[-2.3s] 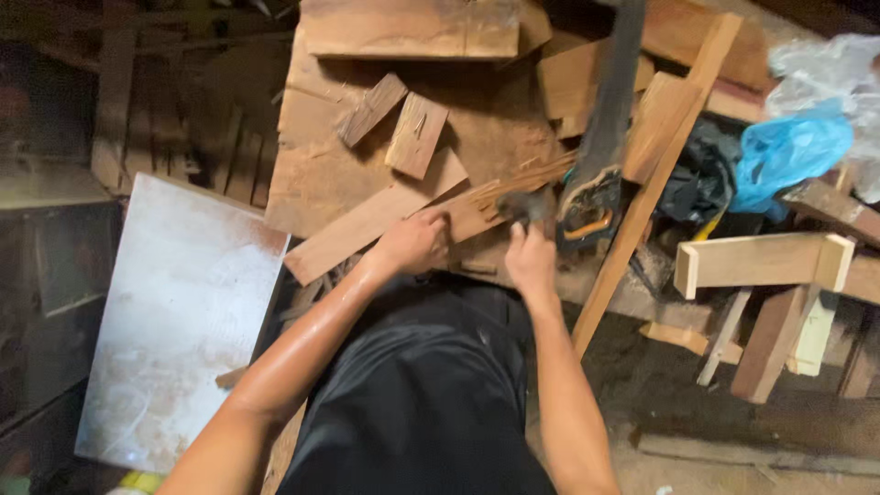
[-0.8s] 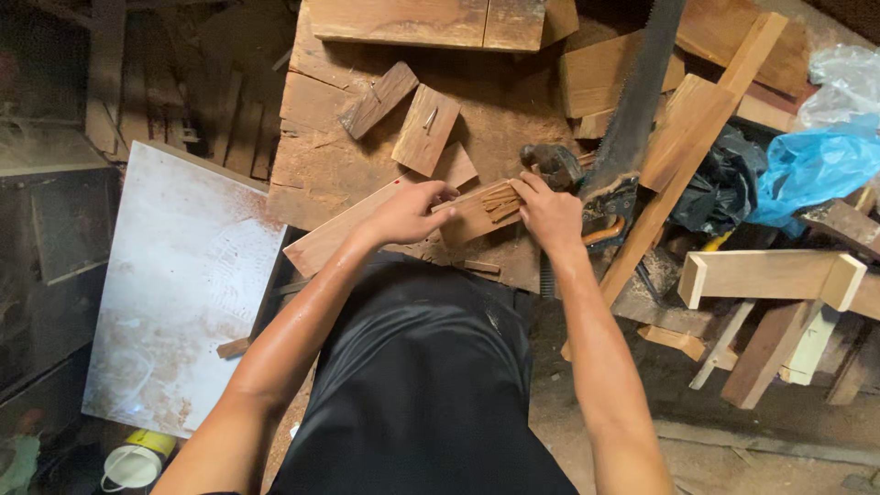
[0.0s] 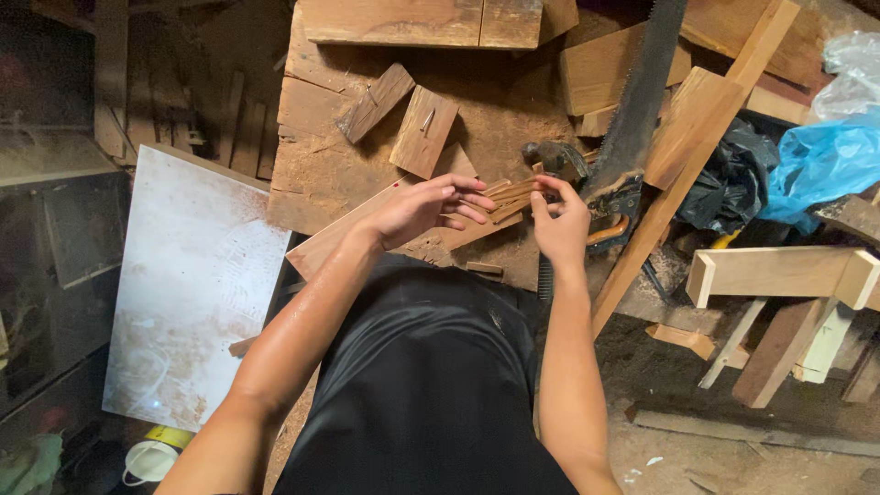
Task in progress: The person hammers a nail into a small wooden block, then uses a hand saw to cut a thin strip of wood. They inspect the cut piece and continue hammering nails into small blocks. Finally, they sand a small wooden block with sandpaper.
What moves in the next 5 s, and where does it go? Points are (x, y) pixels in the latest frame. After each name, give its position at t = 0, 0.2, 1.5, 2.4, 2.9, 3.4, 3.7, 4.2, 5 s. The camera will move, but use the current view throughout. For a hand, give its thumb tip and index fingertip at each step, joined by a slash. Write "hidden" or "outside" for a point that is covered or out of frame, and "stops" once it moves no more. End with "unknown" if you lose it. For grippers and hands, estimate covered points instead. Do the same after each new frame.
left hand: (451, 187)/(482, 186) (458, 190)/(492, 190) (447, 184)/(531, 255) (502, 266)/(534, 342) (505, 290)/(537, 355) (505, 293)/(537, 358) (506, 295)/(538, 351) (517, 266)/(518, 222) (485, 222)/(495, 215)
right hand: (535, 191)/(539, 174) (530, 188)/(526, 173) (589, 216)/(551, 204) (524, 289)/(506, 258) (510, 295)/(510, 272) (514, 294)/(510, 273) (511, 295)/(509, 277) (608, 245)/(600, 231) (590, 239)/(583, 227)

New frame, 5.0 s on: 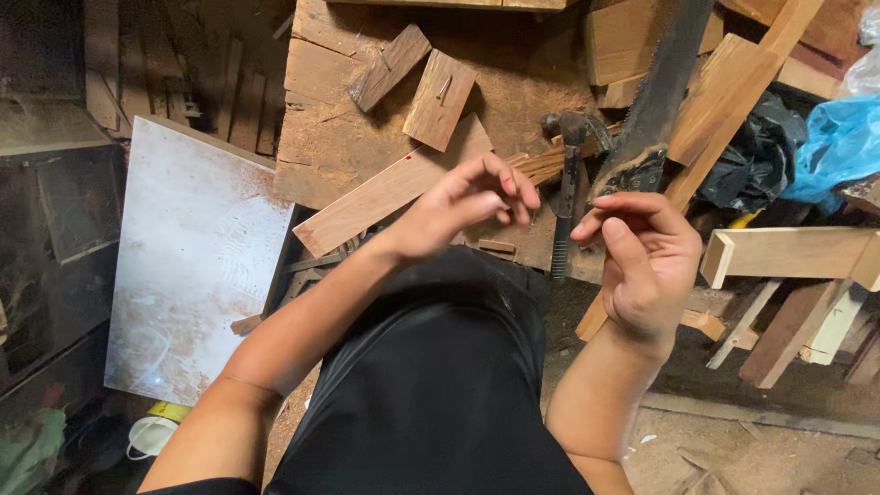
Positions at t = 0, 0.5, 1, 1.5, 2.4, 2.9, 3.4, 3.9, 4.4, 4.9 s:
small wooden block with a nail: (439, 99) (439, 99) (439, 99) (439, 99) (439, 99) (439, 99) (434, 108) (483, 84) (512, 102) (512, 102)
left hand: (500, 202)/(510, 195) (463, 157)/(511, 187) (436, 137)/(505, 154) (450, 183)/(466, 161) (444, 156)/(453, 135) (505, 233)/(493, 205) (454, 210)/(452, 192) (424, 150)/(429, 144) (428, 144)/(433, 141) (462, 166)/(461, 158)
right hand: (612, 222)/(605, 208) (613, 222)/(607, 202) (670, 205)/(610, 168) (620, 211)/(561, 168) (615, 198)/(585, 165) (547, 177)/(543, 163) (418, 150)/(448, 60) (487, 73)/(491, 70) (573, 156)/(580, 145) (556, 209)/(572, 200)

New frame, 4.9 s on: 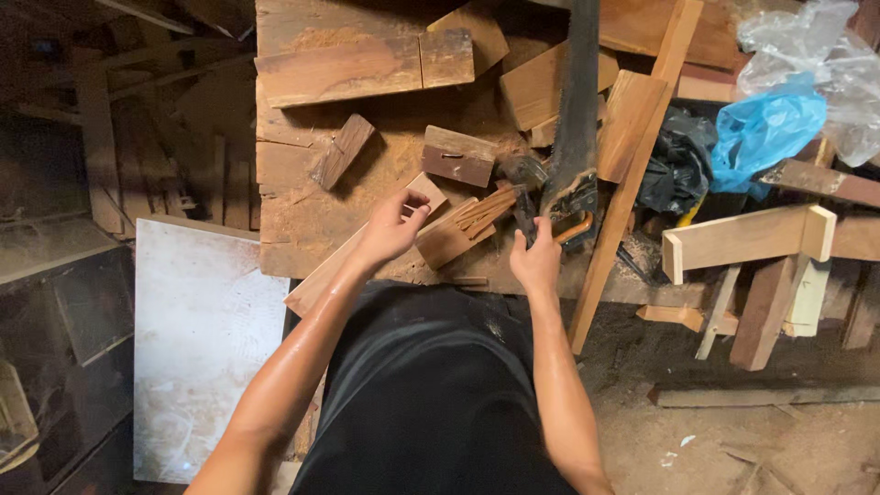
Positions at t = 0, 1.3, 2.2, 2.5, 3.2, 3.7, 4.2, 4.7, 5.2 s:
claw hammer: (525, 213) (594, 178) (622, 215) (556, 166) (556, 183) stops
small wooden block with a nail: (459, 157) (459, 157) (459, 157) (459, 157) (459, 157) (459, 157) (459, 157) (443, 143) (435, 214)
hand saw: (577, 117) (548, 109) (618, 116) (603, 121) stops
folded gray sandpaper: hidden (497, 223) (497, 223) (497, 223) hidden hidden (492, 166) (466, 165) (455, 242)
left hand: (423, 210)/(423, 204) (423, 221)/(428, 216) (432, 211)/(436, 206) (426, 210)/(429, 204) (399, 211)/(405, 205) (392, 199)/(400, 195) (400, 187)/(413, 187) (384, 173)/(384, 163) (412, 185)/(416, 178)
right hand: (518, 233)/(531, 222) (551, 202)/(577, 196) (589, 228)/(590, 233) (541, 180)/(557, 176) (495, 222)/(491, 216) (506, 219)/(503, 214) (473, 171)/(489, 142) (439, 181)/(467, 134) (430, 245)/(451, 209)

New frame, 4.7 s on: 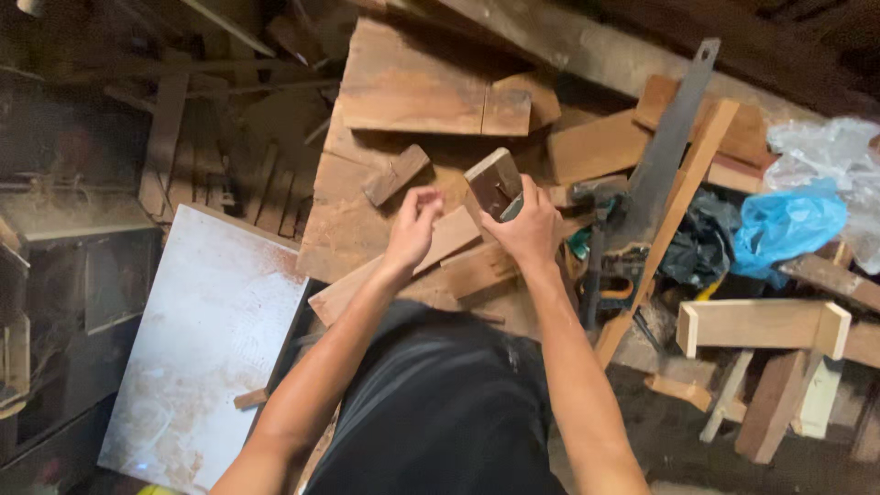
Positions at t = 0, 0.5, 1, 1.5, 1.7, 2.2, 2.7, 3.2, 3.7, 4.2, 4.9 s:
small wooden block with a nail: (495, 186) (476, 246) (481, 270) (473, 229) (467, 229) (487, 241) (481, 245) (485, 245) (489, 247) stops
folded gray sandpaper: (512, 209) (491, 277) (497, 284) (492, 260) (486, 255) (496, 259) (500, 267) (510, 254) stops
left hand: (436, 204)/(437, 196) (460, 218)/(464, 213) (479, 231)/(478, 226) (479, 225)/(465, 194) (466, 223)/(446, 190) (494, 250)/(490, 208) (488, 250)/(486, 220) (488, 227)/(482, 210) (482, 216)/(478, 199) (490, 222)/(487, 199) (497, 212)/(494, 196)
right hand: (484, 219)/(517, 182) (466, 277)/(492, 246) (474, 284)/(491, 261) (478, 262)/(483, 227) (461, 262)/(480, 222) (472, 263)/(494, 233) (480, 270)/(497, 249) (504, 253)/(507, 234) (492, 271)/(504, 226) (492, 286)/(512, 230) (493, 282)/(511, 230)

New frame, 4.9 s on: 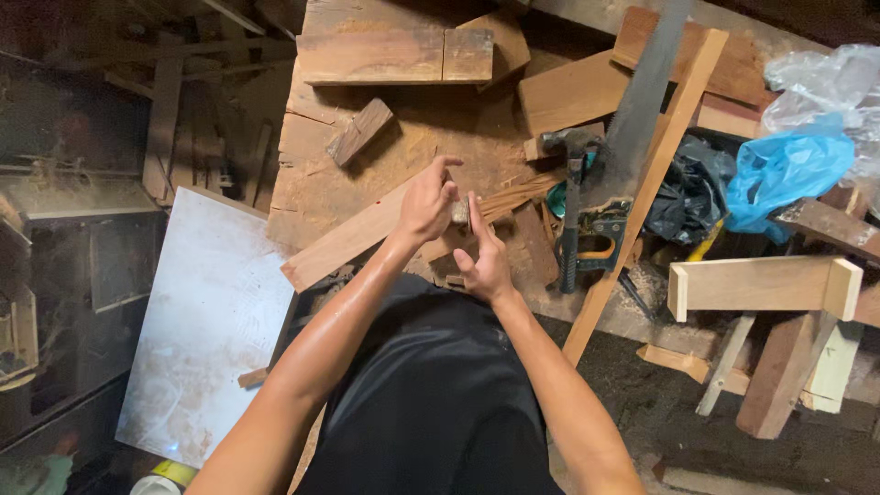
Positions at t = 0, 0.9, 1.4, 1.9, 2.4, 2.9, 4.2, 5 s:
small wooden block with a nail: (458, 217) (463, 219) (463, 218) (459, 220) (459, 219) (459, 225) (467, 224) (419, 208)
folded gray sandpaper: (470, 220) (473, 219) (475, 222) (476, 226) (475, 223) (475, 224) (480, 218) (444, 217)
left hand: (456, 179)/(458, 164) (455, 176)/(460, 166) (455, 174)/(456, 170) (437, 168)/(458, 171) (434, 166)/(456, 181) (435, 167)/(449, 198) (447, 168)/(458, 177) (394, 176)/(419, 177)
right hand: (453, 252)/(475, 198) (463, 242)/(477, 193) (462, 241)/(477, 199) (465, 244)/(479, 201) (460, 243)/(479, 199) (465, 248)/(479, 202) (468, 235)/(483, 191) (471, 222)/(451, 196)

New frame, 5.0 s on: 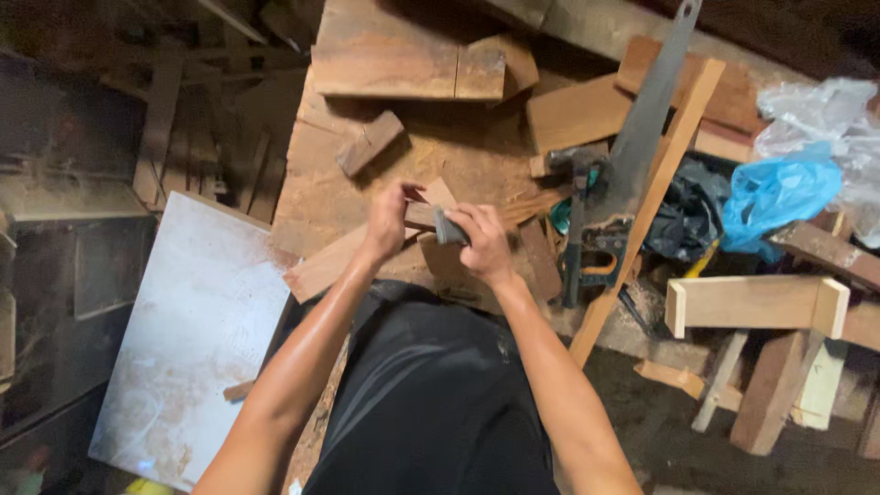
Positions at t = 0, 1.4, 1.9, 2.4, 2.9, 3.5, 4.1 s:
small wooden block with a nail: (424, 219) (450, 224) (458, 217) (456, 199) (457, 166) (459, 181) (456, 195)
folded gray sandpaper: (448, 228) (472, 212) (476, 207) (480, 197) (476, 155) (485, 159) (466, 195)
left hand: (400, 186)/(423, 189) (392, 187)/(427, 191) (442, 219)/(432, 187) (437, 194)/(435, 176) (437, 181)/(431, 154) (441, 153)/(437, 145) (456, 186)/(457, 158)
right hand: (474, 234)/(456, 208) (466, 239)/(476, 201) (470, 245)/(475, 196) (477, 216)/(478, 187) (478, 173)/(481, 157) (487, 168)/(488, 158) (466, 212)/(476, 187)

